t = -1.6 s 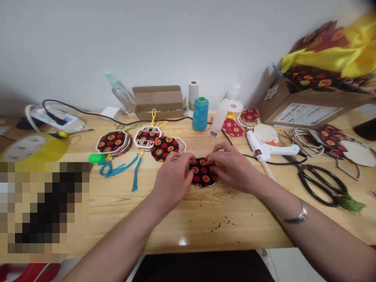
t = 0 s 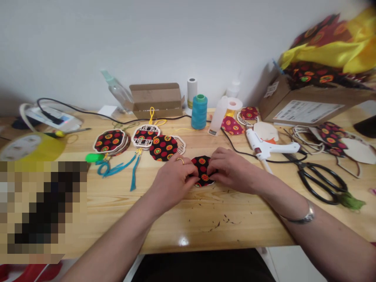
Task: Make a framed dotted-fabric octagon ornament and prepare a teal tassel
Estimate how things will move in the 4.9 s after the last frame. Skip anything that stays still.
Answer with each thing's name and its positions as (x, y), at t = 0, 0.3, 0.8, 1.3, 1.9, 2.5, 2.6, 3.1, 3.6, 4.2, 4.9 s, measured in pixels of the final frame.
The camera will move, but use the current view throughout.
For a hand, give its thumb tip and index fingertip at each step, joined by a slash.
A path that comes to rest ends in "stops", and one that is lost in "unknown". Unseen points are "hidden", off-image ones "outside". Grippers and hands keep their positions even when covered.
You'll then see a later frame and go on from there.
loose dotted fabric piece: (163, 147) (163, 147) (163, 147) (163, 147) (163, 147) (136, 138) (137, 142) (136, 146) stops
wooden lattice octagon panel: (178, 146) (178, 146) (178, 146) (178, 146) (178, 146) (178, 146) (178, 146) (171, 143) (170, 141) (200, 151) (198, 154)
left hand: (197, 176)/(199, 180) (198, 169)/(199, 170) (194, 162)/(187, 176) (176, 149)/(176, 146) (161, 147)/(161, 133) (130, 138)/(142, 126) (139, 141)/(151, 134) (178, 153)/(176, 148) (176, 152)/(176, 139) (197, 169)/(203, 151) (182, 149)/(185, 161)
right hand: (212, 175)/(209, 178) (212, 167)/(210, 171) (212, 157)/(220, 169) (206, 166)/(220, 176) (206, 166)/(218, 177) (206, 166)/(219, 177) (206, 168)/(218, 179) (203, 179)/(212, 185) (203, 181)/(210, 187) (211, 152)/(211, 159) (210, 154)/(210, 163)

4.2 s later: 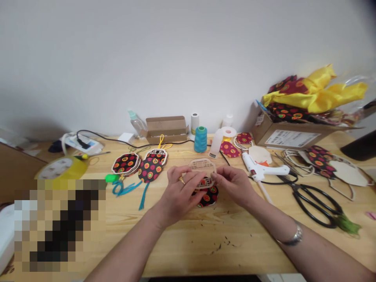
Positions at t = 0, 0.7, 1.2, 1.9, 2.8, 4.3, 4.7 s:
wooden lattice octagon panel: (202, 174) (200, 177) (195, 176) (191, 174) stops
thin wooden octagon frame: hidden hidden hidden hidden (323, 154) (312, 161) (312, 161)
left hand: (200, 189)/(205, 173) (187, 171)/(190, 182) (184, 172)/(188, 183) (182, 171)/(187, 176) (183, 171)/(188, 175) (182, 170)/(187, 176) (181, 171)/(186, 178)
right hand: (212, 174)/(212, 180) (210, 175)/(211, 184) (222, 179)/(224, 192) (301, 165)/(297, 166) (338, 157)/(339, 159) unknown

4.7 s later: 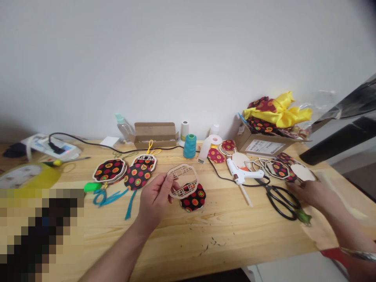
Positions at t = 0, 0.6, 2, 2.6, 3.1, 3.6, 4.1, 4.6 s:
wooden lattice octagon panel: (183, 181) (182, 182) (191, 194) (171, 186) (165, 189) (168, 183) stops
thin wooden octagon frame: hidden (300, 191) (252, 189) (212, 192) (210, 194) (198, 195) (193, 191) (195, 193)
left hand: (172, 178)/(177, 184) (173, 178)/(177, 184) (184, 187)/(190, 187) (164, 183)/(165, 180) (155, 183)/(155, 174) (192, 192)/(191, 193) (184, 190)/(182, 191) (185, 189)/(184, 191)
right hand: (291, 180)/(300, 190) (303, 187)/(309, 199) (268, 170)/(231, 169) (206, 206)/(213, 172) (204, 206)/(210, 174) (196, 213)/(193, 177) (205, 184)/(204, 186) (205, 187)/(203, 182)

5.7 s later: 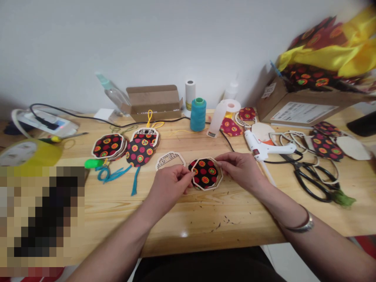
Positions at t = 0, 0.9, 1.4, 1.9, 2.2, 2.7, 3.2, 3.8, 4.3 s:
wooden lattice octagon panel: (170, 161) (170, 161) (170, 161) (170, 161) (172, 162) (173, 160) (172, 153) stops
left hand: (195, 173)/(193, 180) (192, 172)/(187, 181) (190, 170)/(188, 181) (177, 167)/(173, 165) (168, 159)/(169, 157) (176, 167)/(176, 156) (190, 167)/(189, 165) stops
right hand: (217, 162)/(213, 163) (219, 163)/(212, 159) (215, 164)/(212, 160) (219, 160)/(217, 157) (219, 161)/(217, 159) (219, 162)/(216, 160) (217, 163)/(214, 162) (212, 179)/(207, 159) (216, 177)/(207, 160)

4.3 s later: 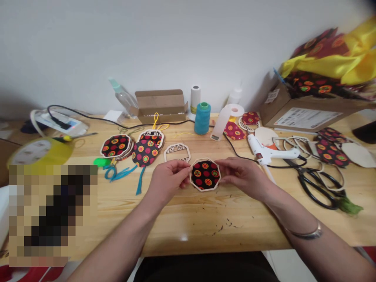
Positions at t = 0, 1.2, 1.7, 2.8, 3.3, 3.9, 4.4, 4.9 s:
thin wooden octagon frame: (205, 175) (207, 175) (208, 175) (204, 174) (182, 161) (181, 162) stops
white hot glue gun: (263, 152) (263, 152) (263, 152) (263, 152) (263, 152) (259, 151) (287, 140) (268, 168)
left hand: (194, 167)/(192, 168) (192, 169)/(193, 173) (194, 168)/(194, 173) (213, 202)/(203, 156) (182, 165)/(184, 143) (179, 161)/(185, 146) (175, 159)/(181, 144) (176, 160)/(183, 145)
right hand: (219, 179)/(211, 163) (221, 172)/(213, 166) (220, 169)/(216, 163) (212, 200)/(206, 193) (242, 155)/(238, 153) (268, 152)/(261, 146) (288, 145)/(282, 133) (262, 160)/(258, 163)

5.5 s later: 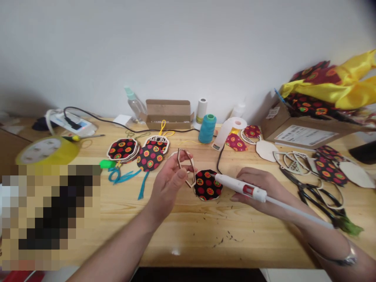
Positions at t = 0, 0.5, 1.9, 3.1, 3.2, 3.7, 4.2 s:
white hot glue gun: (243, 188) (230, 184) (234, 181) (233, 180) (234, 180) (234, 192) (228, 199)
left hand: (183, 167)/(190, 154) (185, 165)/(192, 156) (185, 162)/(192, 157) (187, 163)/(194, 159) (187, 164)/(194, 158) (175, 156)/(184, 153) (179, 159)/(187, 154)
right hand: (233, 195)/(240, 193) (220, 191)/(231, 190) (224, 188)/(237, 188) (224, 187)/(234, 187) (225, 186)/(234, 186) (224, 195)/(236, 194) (222, 200)/(232, 198)

